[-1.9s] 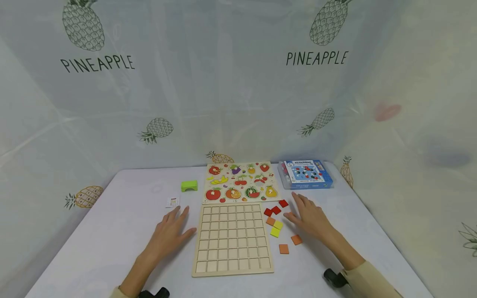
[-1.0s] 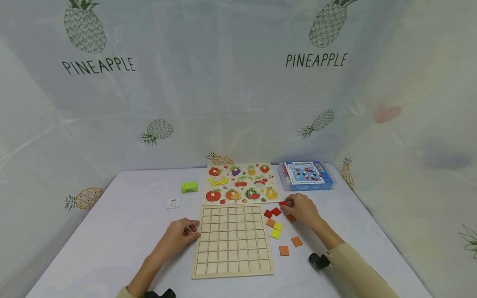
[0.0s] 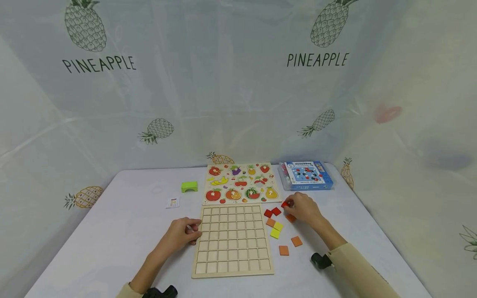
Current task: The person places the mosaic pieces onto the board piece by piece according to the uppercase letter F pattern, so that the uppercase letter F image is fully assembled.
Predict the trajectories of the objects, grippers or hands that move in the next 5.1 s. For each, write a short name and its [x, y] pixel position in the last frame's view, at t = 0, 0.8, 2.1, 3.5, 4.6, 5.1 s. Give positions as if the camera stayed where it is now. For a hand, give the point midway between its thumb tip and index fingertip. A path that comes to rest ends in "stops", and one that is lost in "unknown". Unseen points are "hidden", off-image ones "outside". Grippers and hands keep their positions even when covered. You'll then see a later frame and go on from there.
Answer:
red square tile: [285, 204] [273, 205] [243, 217] stops
right hand: [288, 209] [275, 211] [244, 220] [265, 211] [278, 213] [280, 215]

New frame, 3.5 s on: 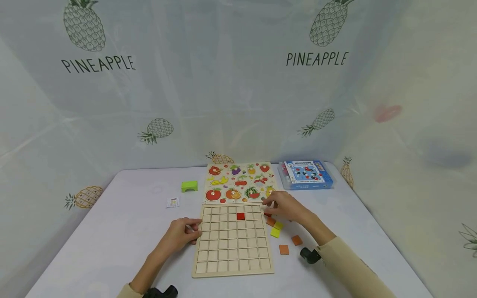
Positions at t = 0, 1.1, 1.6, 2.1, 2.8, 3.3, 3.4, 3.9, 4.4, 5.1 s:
red square tile: hidden [276, 209] [278, 209] [278, 208] [269, 206] [256, 210] [253, 212] [241, 213] [233, 217] [232, 216]
right hand: [265, 211] [278, 213] [280, 214] [279, 212] [270, 211] [256, 214] [253, 215] [240, 218] [232, 219] [231, 220]

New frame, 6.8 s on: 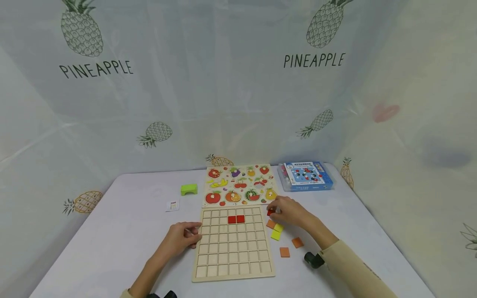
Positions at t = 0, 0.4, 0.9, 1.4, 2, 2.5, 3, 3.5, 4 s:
red square tile: [271, 212] [271, 212] [271, 212] [268, 212] [254, 212] [236, 217] [225, 218] stops
right hand: [270, 217] [272, 217] [272, 217] [268, 216] [254, 216] [235, 219] [223, 223] [221, 224] [227, 220]

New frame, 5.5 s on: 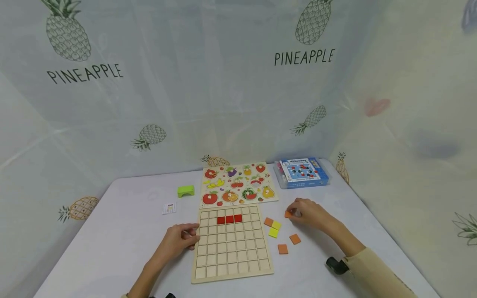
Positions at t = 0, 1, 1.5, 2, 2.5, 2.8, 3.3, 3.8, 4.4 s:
orange square tile: [288, 214] [288, 214] [287, 213] [284, 213] [260, 213] [242, 219] [226, 225] [222, 227] [221, 228]
right hand: [292, 220] [291, 219] [291, 219] [287, 218] [260, 218] [242, 222] [226, 229] [221, 230] [220, 231]

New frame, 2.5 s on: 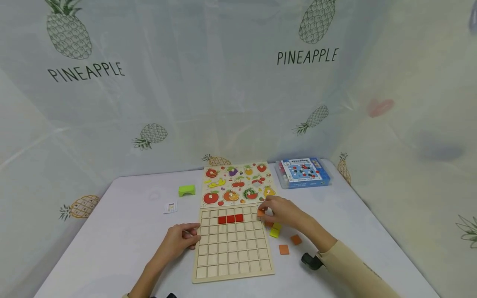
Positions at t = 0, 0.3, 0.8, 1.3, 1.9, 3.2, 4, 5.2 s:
orange square tile: [261, 213] [243, 219] [227, 225] [223, 227] stops
orange square tile: [269, 223] [269, 223] [269, 223] [269, 223] [269, 223] [270, 221] [270, 219] [248, 222]
right hand: [262, 218] [244, 222] [227, 229] [222, 230] [221, 231] [271, 224] [271, 224] [248, 227]

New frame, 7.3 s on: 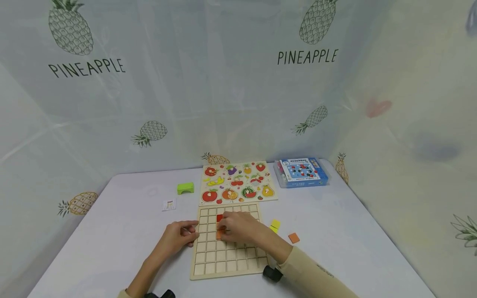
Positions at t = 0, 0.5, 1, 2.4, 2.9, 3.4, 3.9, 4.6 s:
orange square tile: [294, 238] [294, 238] [294, 238] [292, 236] [286, 232] [268, 232] [246, 233] [225, 239]
right hand: [220, 237] [254, 230] [288, 239] [292, 241] [287, 238] [268, 236] [244, 239] [222, 245]

